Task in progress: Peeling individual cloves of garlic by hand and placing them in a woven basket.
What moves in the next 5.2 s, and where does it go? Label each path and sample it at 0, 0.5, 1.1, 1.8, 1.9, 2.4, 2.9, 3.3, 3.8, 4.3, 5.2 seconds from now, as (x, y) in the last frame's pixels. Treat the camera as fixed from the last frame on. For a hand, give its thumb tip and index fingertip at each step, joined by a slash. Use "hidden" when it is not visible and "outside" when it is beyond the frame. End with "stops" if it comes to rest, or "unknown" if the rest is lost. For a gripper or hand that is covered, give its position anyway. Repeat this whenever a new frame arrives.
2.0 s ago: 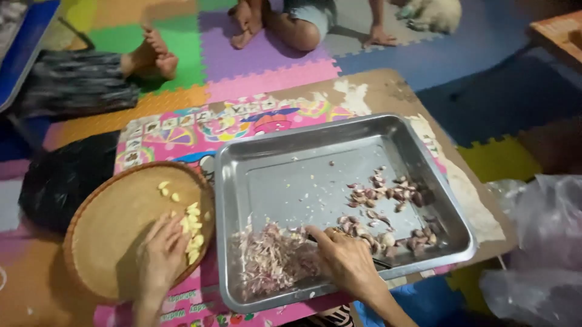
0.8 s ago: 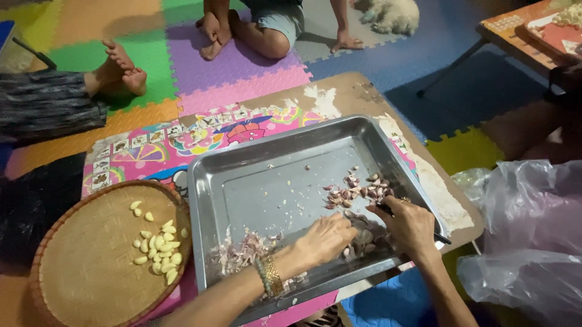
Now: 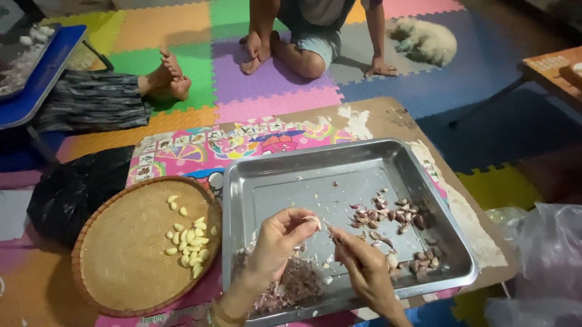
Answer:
garlic clove: (313, 222) (304, 232) (302, 238) (300, 239) (300, 238) (299, 239) (296, 237) (295, 236) (291, 235) (286, 234) (286, 254)
small black-handled knife: (333, 233) (317, 237) (312, 241) (309, 243) (308, 241) (305, 241) (301, 239) (300, 237) (303, 237) (306, 238) (326, 228)
left hand: (316, 226)/(316, 216) (305, 241)/(302, 230) (301, 244)/(295, 240) (300, 245)/(292, 243) (301, 246)/(293, 245) (299, 248)/(295, 246) (294, 248)/(289, 247) (296, 247)/(289, 247) (305, 258)/(300, 253) (280, 236)/(281, 227) (281, 254)/(286, 244)
right hand: (339, 250)/(333, 228) (324, 253)/(319, 230) (317, 255)/(313, 234) (315, 253)/(309, 234) (313, 253)/(309, 233) (309, 249)/(301, 234) (305, 247)/(299, 232) (306, 249)/(298, 227) (308, 249)/(301, 230) (313, 247)/(305, 229) (336, 236)/(328, 215)

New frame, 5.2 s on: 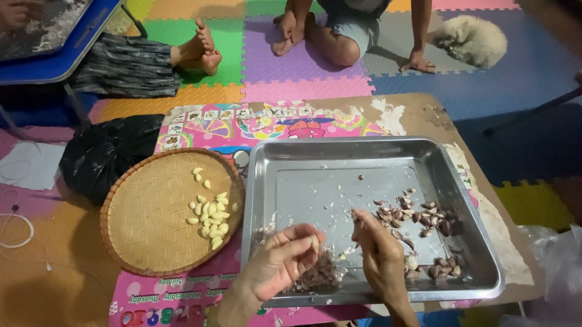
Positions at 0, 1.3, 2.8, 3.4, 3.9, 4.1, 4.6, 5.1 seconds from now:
garlic clove: (316, 243) (312, 234) (305, 240) (306, 235) (308, 236) (308, 236) (310, 244) (309, 244)
small black-handled knife: (356, 223) hidden (327, 239) (319, 249) (319, 249) stops
left hand: (310, 243)/(317, 234) (306, 233)/(310, 226) (303, 236)/(310, 232) (300, 233)/(304, 226) (303, 235)/(306, 229) (303, 236)/(307, 230) (305, 244)/(312, 233) (302, 242)/(309, 233)
right hand: (364, 233)/(360, 211) (327, 253)/(322, 238) (343, 248)/(333, 234) (322, 257)/(319, 241) (324, 253)/(316, 240) (327, 250)/(316, 239) (328, 249)/(320, 235) (331, 248)/(322, 234)

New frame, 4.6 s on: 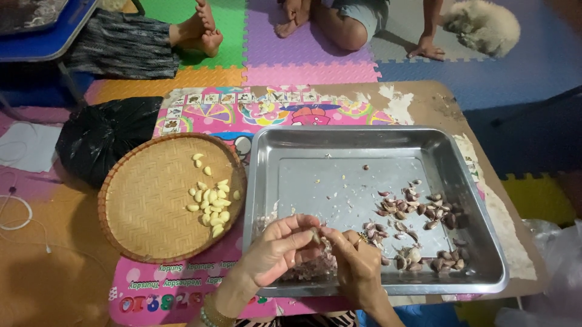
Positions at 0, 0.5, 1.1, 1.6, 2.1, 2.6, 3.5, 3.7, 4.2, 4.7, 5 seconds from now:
garlic clove: (316, 235) (315, 235) (315, 223) (318, 240) (308, 229) (309, 232) (314, 242) (313, 243) (307, 235) stops
small black-handled knife: (326, 240) (325, 236) (325, 232) (350, 215) (321, 243) (322, 237) (323, 228) (325, 227) (342, 231) hidden hidden
left hand: (311, 235)/(318, 225) (308, 233)/(315, 225) (313, 235)/(309, 219) (317, 250)/(325, 232) (303, 231)/(311, 214) (305, 234)/(312, 222) (308, 242)/(317, 230) (308, 245)/(318, 230) (301, 237)/(312, 220) stops
right hand: (334, 241)/(327, 227) (337, 240)/(329, 226) (338, 242)/(329, 227) (360, 228)/(357, 213) (326, 250)/(323, 234) (333, 244)/(319, 237) (341, 238)/(332, 223) (340, 235)/(333, 222) (347, 239)/(345, 218) (325, 251)/(319, 235) (327, 254)/(320, 236)

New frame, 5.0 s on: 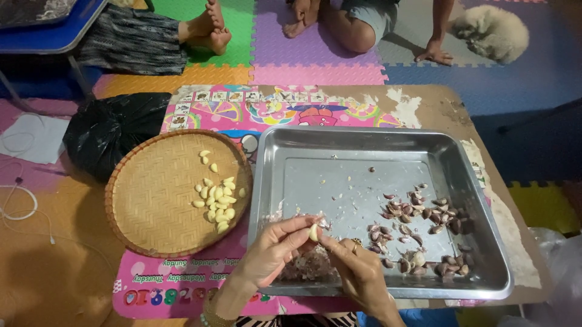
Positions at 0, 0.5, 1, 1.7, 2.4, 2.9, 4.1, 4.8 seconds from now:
small black-handled knife: hidden hidden (329, 227) (330, 234) (332, 241) hidden hidden hidden
left hand: (307, 235)/(320, 219) (308, 235)/(318, 218) (312, 240)/(323, 225) (313, 238)/(318, 223) (306, 232)/(308, 220) (309, 234)/(309, 222) stops
right hand: (332, 255)/(326, 236) (335, 249)/(325, 235) (348, 242)/(341, 225) (335, 244)/(326, 229) (334, 252)/(337, 242) (332, 249)/(323, 232) stops

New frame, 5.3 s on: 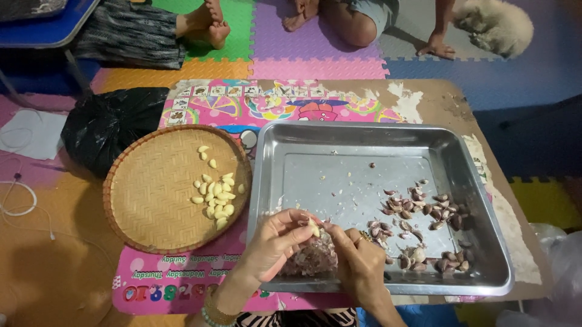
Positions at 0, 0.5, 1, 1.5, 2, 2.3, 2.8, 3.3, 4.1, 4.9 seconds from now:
garlic clove: (314, 228) (315, 224) (312, 229) (316, 232) (318, 235) (319, 235) (313, 221) (301, 209) (311, 222) (305, 219)
small black-handled knife: (327, 232) (327, 226) (346, 220) (329, 236) (330, 232) (330, 232) (332, 228) (352, 235) (325, 228) (344, 229)
left hand: (312, 231)/(314, 222) (313, 228)/(315, 217) (309, 232)/(312, 222) (313, 242)/(312, 227) (312, 238)/(318, 226) (314, 242)/(317, 230) (310, 226)/(312, 222) (296, 213)/(297, 207) (315, 230)/(314, 220) (305, 226)/(306, 211)
right hand: (339, 237)/(331, 224) (344, 236)/(336, 223) (352, 235)/(349, 217) (333, 249)/(324, 229) (338, 245)/(327, 230) (337, 244)/(327, 227) (338, 241)/(331, 224) (357, 244)/(352, 224) (330, 242)/(322, 219) (350, 239)/(343, 222)

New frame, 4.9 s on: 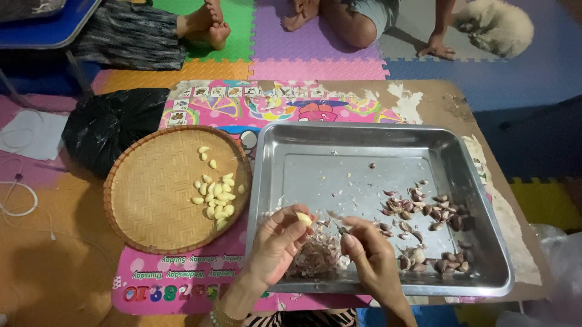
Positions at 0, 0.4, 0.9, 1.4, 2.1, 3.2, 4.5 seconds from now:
small black-handled knife: (343, 229) (325, 237) hidden hidden hidden (325, 230) (322, 236)
right hand: (348, 239)/(342, 222) (328, 250)/(321, 229) (327, 248)/(320, 227) (327, 242)/(321, 225) (323, 242)/(318, 221) (330, 244)/(324, 224) (329, 245)/(324, 226)

